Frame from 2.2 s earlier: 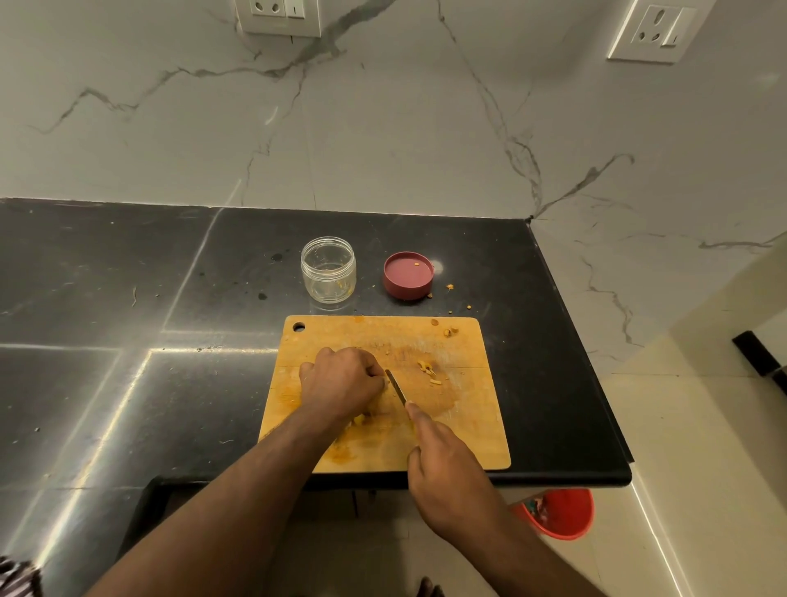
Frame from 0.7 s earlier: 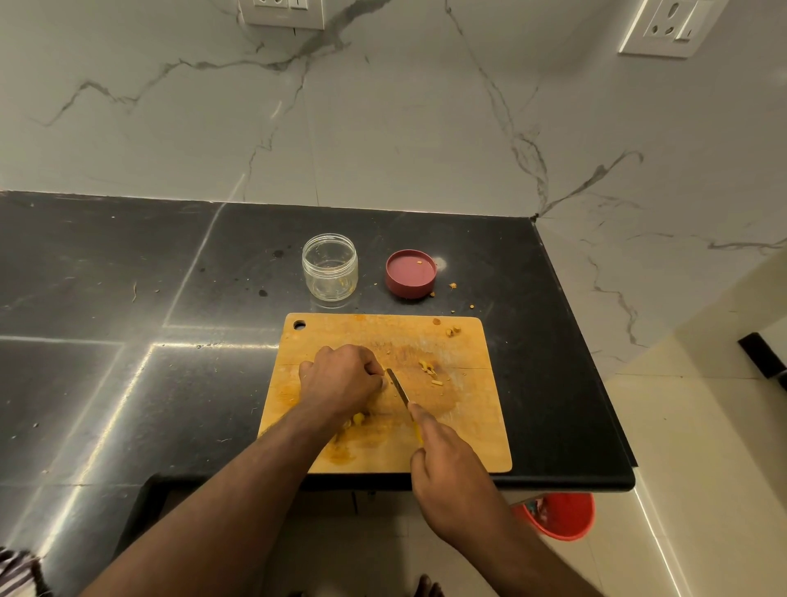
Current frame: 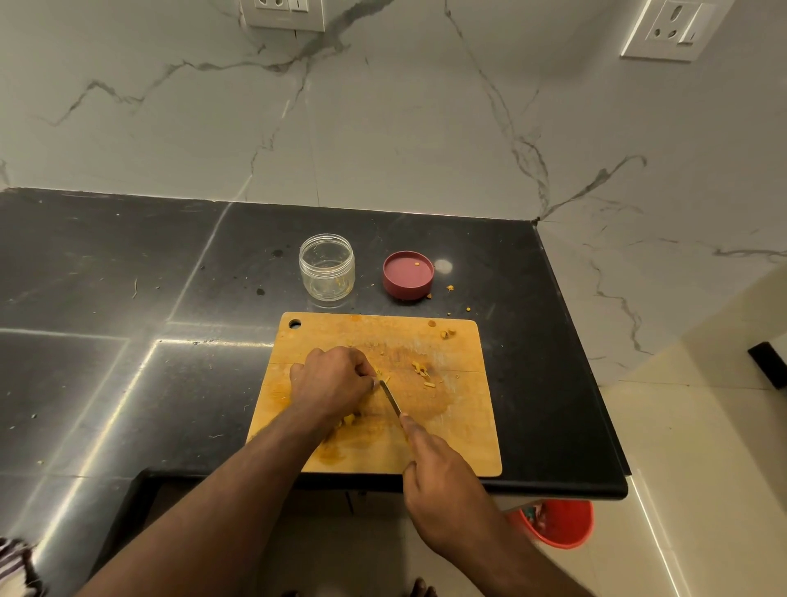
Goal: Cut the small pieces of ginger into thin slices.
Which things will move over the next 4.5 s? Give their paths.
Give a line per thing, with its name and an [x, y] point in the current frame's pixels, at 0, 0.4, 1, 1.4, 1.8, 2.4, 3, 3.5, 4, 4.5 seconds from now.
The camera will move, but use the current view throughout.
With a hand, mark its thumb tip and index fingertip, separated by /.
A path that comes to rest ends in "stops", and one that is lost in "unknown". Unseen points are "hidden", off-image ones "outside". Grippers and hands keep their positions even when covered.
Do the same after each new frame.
yellow-handled knife: [400, 414] [400, 403] [397, 403] [405, 407] [394, 403] [404, 409] [416, 408] [413, 405] [408, 401] [407, 403]
small ginger slice: [376, 380] [376, 381] [376, 380] [376, 381] [375, 381] [375, 379] [380, 368] [399, 371] hidden hidden
left hand: [375, 371]/[371, 373] [372, 373]/[370, 374] [376, 371]/[370, 375] [372, 372]/[370, 376] [374, 371]/[370, 375] [358, 367]/[363, 368] [357, 358]/[369, 358] [356, 361]/[379, 356] [343, 365]/[362, 360] [323, 365]/[339, 358]
right hand: [405, 449]/[400, 398] [405, 434]/[399, 386] [403, 432]/[395, 388] [414, 442]/[405, 394] [402, 433]/[394, 389] [414, 443]/[406, 396] [424, 443]/[417, 397] [416, 439]/[411, 392] [411, 436]/[411, 389] [410, 437]/[410, 391]

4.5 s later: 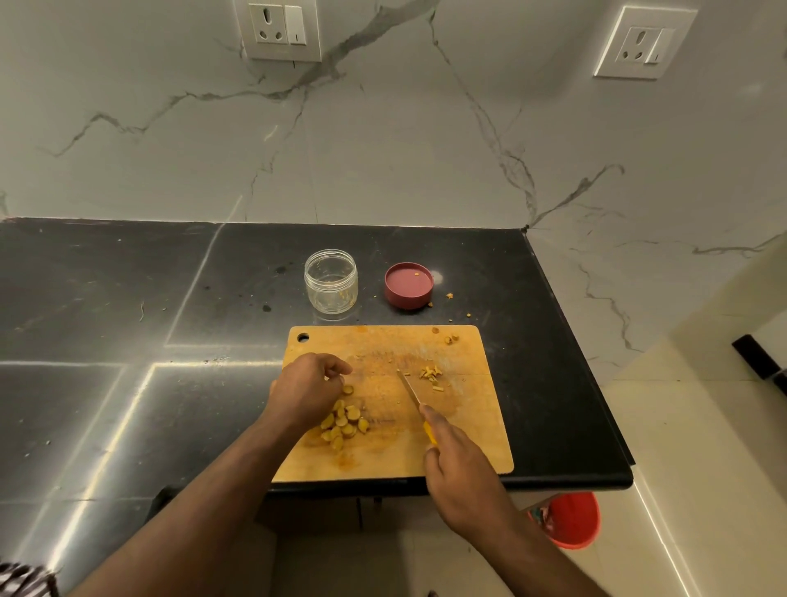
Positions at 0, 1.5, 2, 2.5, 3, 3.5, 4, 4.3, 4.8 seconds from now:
small ginger slice: [347, 389] [394, 383] [391, 386] stops
left hand: [335, 375]/[349, 368] [391, 377]/[398, 370] [389, 385]/[388, 375] [389, 386]/[387, 383] [388, 384]/[389, 382] [384, 383]/[388, 381] [386, 386]/[387, 383] stops
right hand: [425, 439]/[422, 394] [439, 448]/[433, 403] [428, 443]/[424, 399] [415, 440]/[414, 397] [414, 442]/[410, 397] [420, 439]/[417, 395] [418, 455]/[410, 412] [425, 447]/[419, 405] [414, 445]/[407, 404]

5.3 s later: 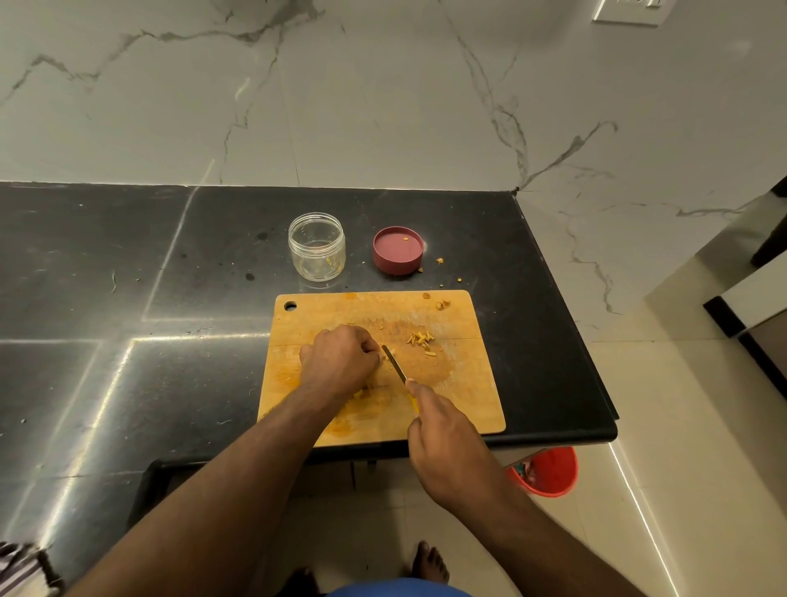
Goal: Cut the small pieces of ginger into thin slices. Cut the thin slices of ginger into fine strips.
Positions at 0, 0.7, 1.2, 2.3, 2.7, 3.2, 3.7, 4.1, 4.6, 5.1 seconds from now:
left hand: [372, 349]/[375, 350] [374, 351]/[375, 353] [373, 347]/[374, 351] [373, 348]/[373, 350] [372, 347]/[372, 350] [372, 348]/[371, 349] [374, 347]/[371, 349] [335, 337]/[351, 333] [302, 350]/[312, 339] [303, 353]/[310, 343]

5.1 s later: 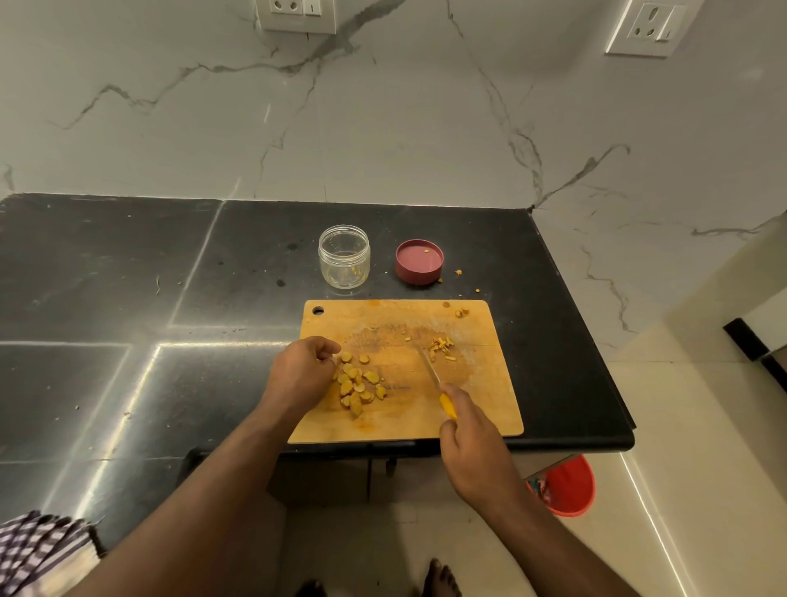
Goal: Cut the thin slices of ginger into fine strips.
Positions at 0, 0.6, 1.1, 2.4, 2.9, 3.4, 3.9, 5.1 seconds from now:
yellow-handled knife: [439, 384] [422, 378] [449, 389] [419, 383] [419, 382] [428, 397] [413, 381] [422, 386]
small ginger slice: [364, 359] [369, 368] [393, 360] stops
left hand: [331, 353]/[337, 344] [370, 371]/[372, 362] [389, 360]/[393, 352] [389, 359]/[395, 363] [391, 358]/[395, 361] [393, 359]/[394, 360] [390, 361]/[393, 363] [385, 360]/[389, 364]
right hand: [444, 416]/[438, 379] [432, 406]/[425, 370] [457, 416]/[452, 381] [427, 419]/[421, 377] [427, 413]/[421, 374] [435, 428]/[429, 385] [421, 411]/[414, 372] [430, 425]/[424, 381]

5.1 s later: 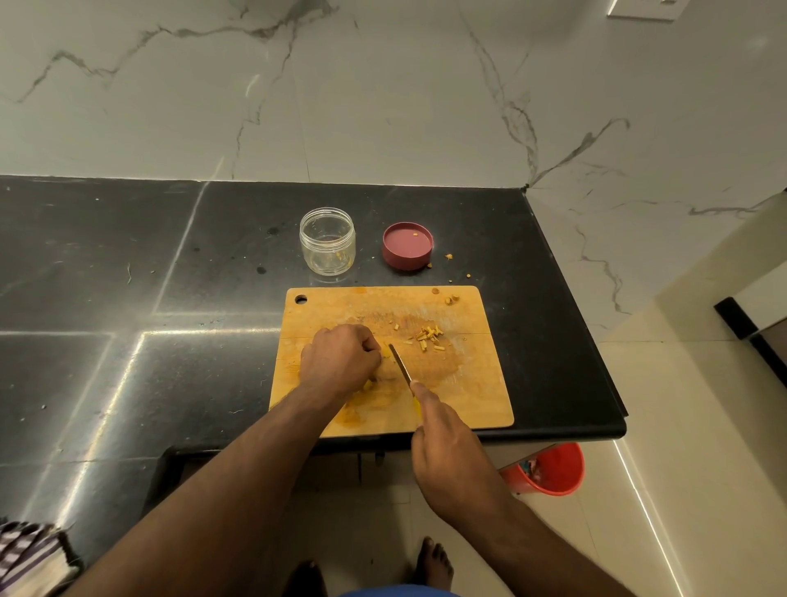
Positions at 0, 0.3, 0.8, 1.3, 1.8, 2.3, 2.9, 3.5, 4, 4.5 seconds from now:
yellow-handled knife: [408, 379] [400, 380] [411, 387] [402, 389] [398, 382] [418, 387] [433, 383] [411, 393] [416, 384] [433, 378]
small ginger slice: hidden hidden hidden hidden hidden hidden hidden [325, 348] [329, 343] [356, 342]
left hand: [372, 351]/[376, 355] [373, 352]/[376, 355] [372, 355]/[377, 356] [371, 353]/[377, 357] [373, 347]/[369, 346] [371, 351]/[370, 347] [322, 344]/[332, 332] [309, 344]/[321, 334] [332, 338]/[337, 329] [353, 338]/[359, 334]
right hand: [416, 420]/[410, 375] [410, 411]/[399, 381] [420, 420]/[412, 387] [410, 424]/[401, 391] [408, 412]/[398, 385] [428, 422]/[420, 389] [437, 421]/[431, 386] [431, 427]/[421, 394] [428, 418]/[417, 387] [439, 412]/[430, 381]

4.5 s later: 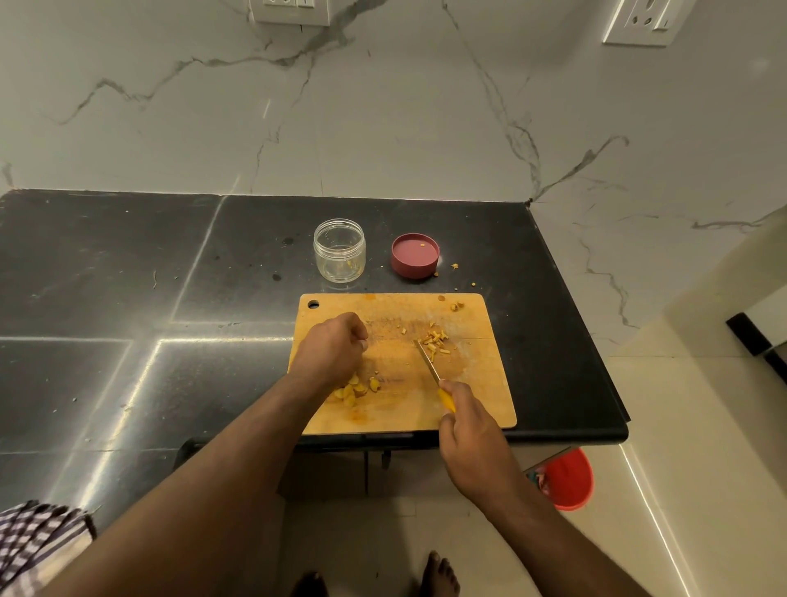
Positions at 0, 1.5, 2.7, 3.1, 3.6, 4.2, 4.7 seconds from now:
yellow-handled knife: [438, 378] [410, 378] [414, 392] [411, 381] [409, 383] [408, 381] [419, 388]
small ginger slice: [365, 343] [390, 354] stops
left hand: [362, 340]/[368, 336] [382, 356]/[387, 358] [382, 355]/[385, 361] [384, 354]/[388, 355] [380, 349]/[382, 354] stops
right hand: [444, 410]/[435, 381] [417, 408]/[409, 374] [421, 427]/[412, 393] [418, 413]/[411, 380] [419, 418]/[410, 387] [413, 409]/[406, 379] [427, 420]/[417, 388]

